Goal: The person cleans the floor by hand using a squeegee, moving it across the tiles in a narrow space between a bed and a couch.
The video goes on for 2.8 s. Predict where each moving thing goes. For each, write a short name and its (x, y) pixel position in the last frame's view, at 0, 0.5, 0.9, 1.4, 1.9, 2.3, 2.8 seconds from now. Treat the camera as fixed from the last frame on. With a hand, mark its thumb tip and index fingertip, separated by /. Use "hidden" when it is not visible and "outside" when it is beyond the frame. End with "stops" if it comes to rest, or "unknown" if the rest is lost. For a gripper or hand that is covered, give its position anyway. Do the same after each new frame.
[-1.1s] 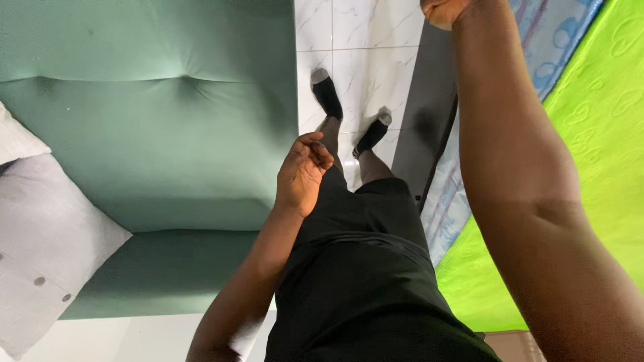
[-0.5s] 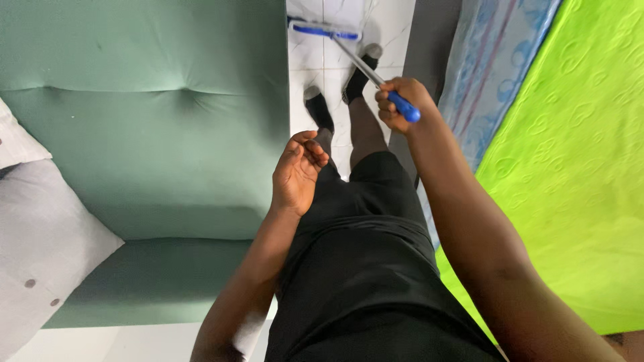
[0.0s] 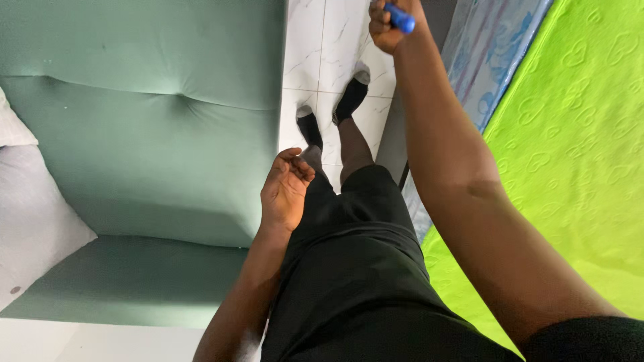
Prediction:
blue floor squeegee with silver pole: (396, 15) (397, 91) (427, 46) (456, 34) outside (464, 13) outside
left hand: (282, 163)/(298, 153) (304, 161)/(319, 148) (324, 166)/(337, 149) (363, 138)/(376, 122) (370, 130)/(380, 114) (393, 114)/(403, 98) (375, 138)/(383, 117)
right hand: outside/(389, 1) (424, 130)/(424, 134) (449, 71)/(454, 81) (475, 75)/(478, 85) outside (482, 67)/(483, 71) (471, 9)/(473, 13)

